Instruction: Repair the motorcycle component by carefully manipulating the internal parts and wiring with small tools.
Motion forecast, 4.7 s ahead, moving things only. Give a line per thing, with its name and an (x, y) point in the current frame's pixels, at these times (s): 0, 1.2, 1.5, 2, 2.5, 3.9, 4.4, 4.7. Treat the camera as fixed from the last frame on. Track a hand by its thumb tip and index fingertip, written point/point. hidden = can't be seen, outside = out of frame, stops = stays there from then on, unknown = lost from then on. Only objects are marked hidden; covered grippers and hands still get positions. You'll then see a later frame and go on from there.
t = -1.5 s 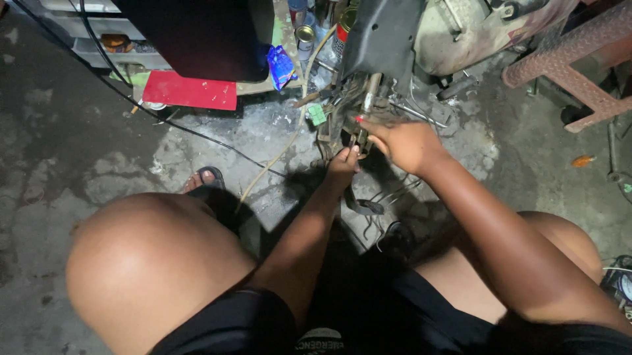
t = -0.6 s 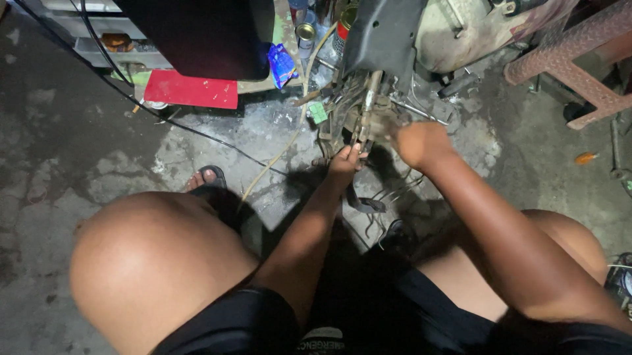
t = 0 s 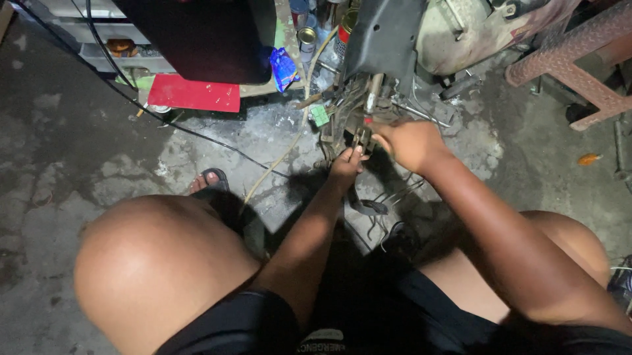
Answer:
red-handled paintbrush: (369, 122) (380, 127) (388, 130) (388, 131) (377, 127) (370, 155) (371, 199) (383, 209)
left hand: (361, 147)/(365, 158) (360, 147)/(364, 155) (360, 146)/(364, 153) (360, 147)/(365, 156) (359, 148)/(363, 155) (356, 170)/(355, 162) (361, 201)/(357, 198) (366, 203)/(358, 201)
right hand: (376, 137)/(377, 134) (384, 138)/(389, 139) (390, 137)/(394, 142) (390, 137)/(396, 143) (379, 142)/(385, 141) (368, 161)/(366, 151) (368, 200)/(371, 194) (378, 212)/(381, 212)

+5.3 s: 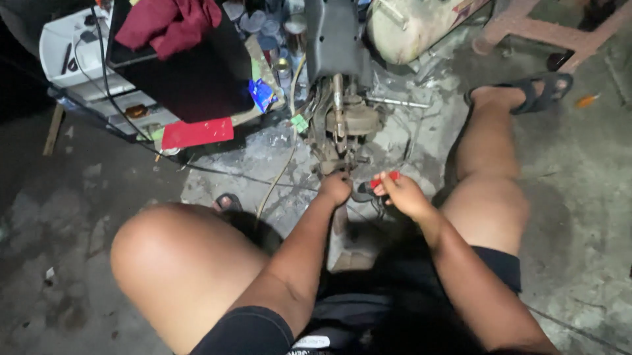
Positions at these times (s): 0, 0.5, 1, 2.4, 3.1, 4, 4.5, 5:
red-handled paintbrush: (381, 180) (372, 153) (365, 142) (364, 143) (362, 148) (367, 161) (365, 147) (360, 151)
left hand: (352, 180)/(349, 176) (355, 186)/(339, 175) (361, 199)/(329, 172) (343, 171)/(339, 148) (345, 166)/(332, 143) (341, 157)/(339, 151) (343, 155)/(344, 152) (342, 150)/(340, 151)
right hand: (382, 175)/(375, 181) (376, 152)/(366, 153) (373, 143)/(362, 137) (363, 145)/(353, 140) (366, 144)/(354, 146) (372, 156)/(362, 158) (371, 149)/(361, 141) (366, 150)/(356, 147)

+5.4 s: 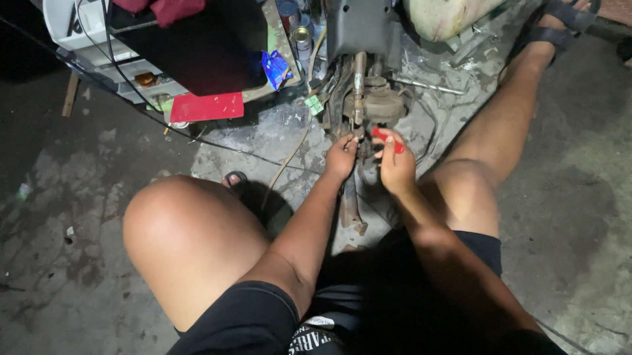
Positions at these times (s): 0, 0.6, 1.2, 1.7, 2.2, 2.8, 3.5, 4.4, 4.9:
red-handled paintbrush: (384, 138) (385, 135) (373, 138) (374, 135) (368, 141) (367, 146) (375, 135) (385, 129) (382, 132)
left hand: (355, 139)/(352, 138) (355, 143)/(352, 142) (354, 149)/(353, 145) (356, 152)/(354, 147) (364, 163)/(352, 143) (365, 165)/(352, 140) (365, 159)/(348, 135) (368, 128)/(359, 124) (372, 130)/(351, 124)
right hand: (392, 138)/(379, 133) (393, 135)/(379, 129) (374, 140)/(365, 129) (376, 140)/(367, 130) (367, 146)/(360, 134) (360, 147)/(356, 137) (374, 137)/(367, 120) (389, 129)/(381, 121) (382, 131)/(376, 122)

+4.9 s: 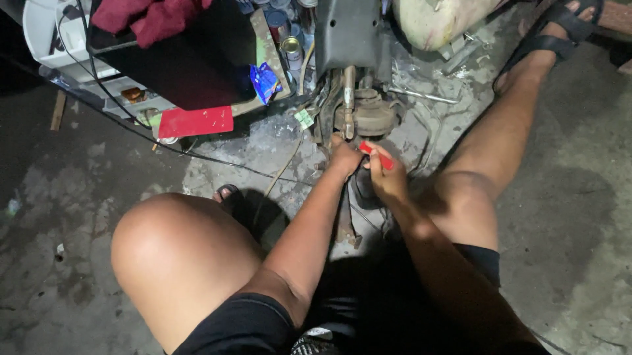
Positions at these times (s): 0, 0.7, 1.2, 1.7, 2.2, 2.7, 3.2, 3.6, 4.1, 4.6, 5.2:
red-handled paintbrush: (372, 153) (378, 142) (373, 149) (375, 149) (372, 138) (377, 127) (406, 115) (408, 117) (411, 119) (393, 126) (412, 122)
green wiring connector: (304, 118) (304, 118) (303, 119) (340, 111) (345, 109) (357, 99) (350, 95) (341, 83) (355, 106) (356, 112) (336, 113)
left hand: (363, 148)/(343, 142) (334, 139)/(317, 149) (298, 123)/(298, 125) (337, 120)/(333, 108) (338, 129)/(338, 106) (346, 115)/(346, 86) (352, 106)/(336, 78) (344, 101)/(325, 73) (353, 122)/(350, 84) (350, 125)/(353, 87) (348, 117)/(330, 92)
right hand: (372, 152)/(366, 143) (385, 139)/(372, 133) (373, 146)/(363, 138) (366, 142)/(363, 134) (359, 131)/(356, 119) (367, 118)/(361, 110) (416, 108)/(393, 105) (415, 109)/(396, 109) (402, 111)/(394, 99) (381, 119)/(370, 116) (411, 118)/(402, 108)

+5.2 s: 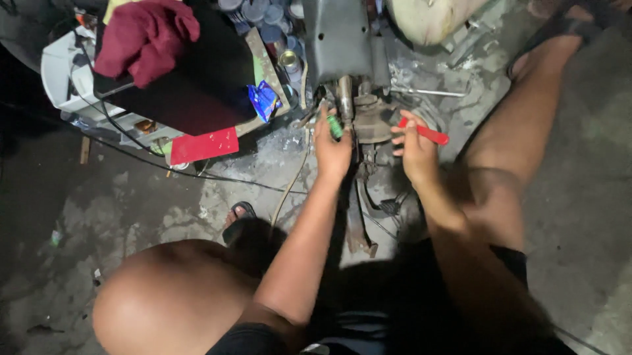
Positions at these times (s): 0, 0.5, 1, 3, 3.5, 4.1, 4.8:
red-handled paintbrush: (415, 127) (370, 187) (368, 204) (358, 209) (355, 209) (379, 178) (360, 177)
green wiring connector: (335, 126) hidden hidden (295, 138) stops
left hand: (347, 130)/(326, 106) (342, 121)/(291, 116) (361, 198)/(342, 145) unknown
right hand: (412, 123)/(402, 114) (366, 185)/(366, 182) (363, 207)/(360, 199) (356, 210)/(354, 201) (352, 208)/(351, 198) (370, 177)/(367, 172) (355, 174)/(348, 166)

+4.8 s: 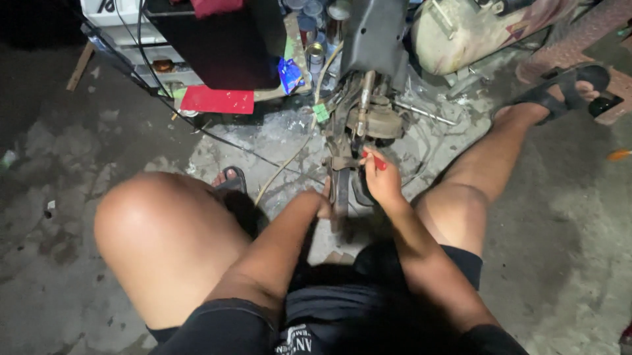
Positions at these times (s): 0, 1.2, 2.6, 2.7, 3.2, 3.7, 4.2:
red-handled paintbrush: (373, 159) (369, 183) (483, 124) (476, 112) (438, 100) (409, 93) (404, 85)
left hand: (327, 223)/(324, 184) (346, 192)/(330, 179) (346, 198)/(342, 165) (353, 188)/(346, 157) (340, 105)/(320, 98) (323, 85)/(317, 93) (342, 91)/(347, 83)
right hand: (371, 154)/(365, 148) (358, 178)/(358, 177) (461, 138)/(450, 146) (449, 117)/(447, 129) (429, 95)/(419, 106) (396, 91)/(395, 105) (392, 78)/(392, 95)

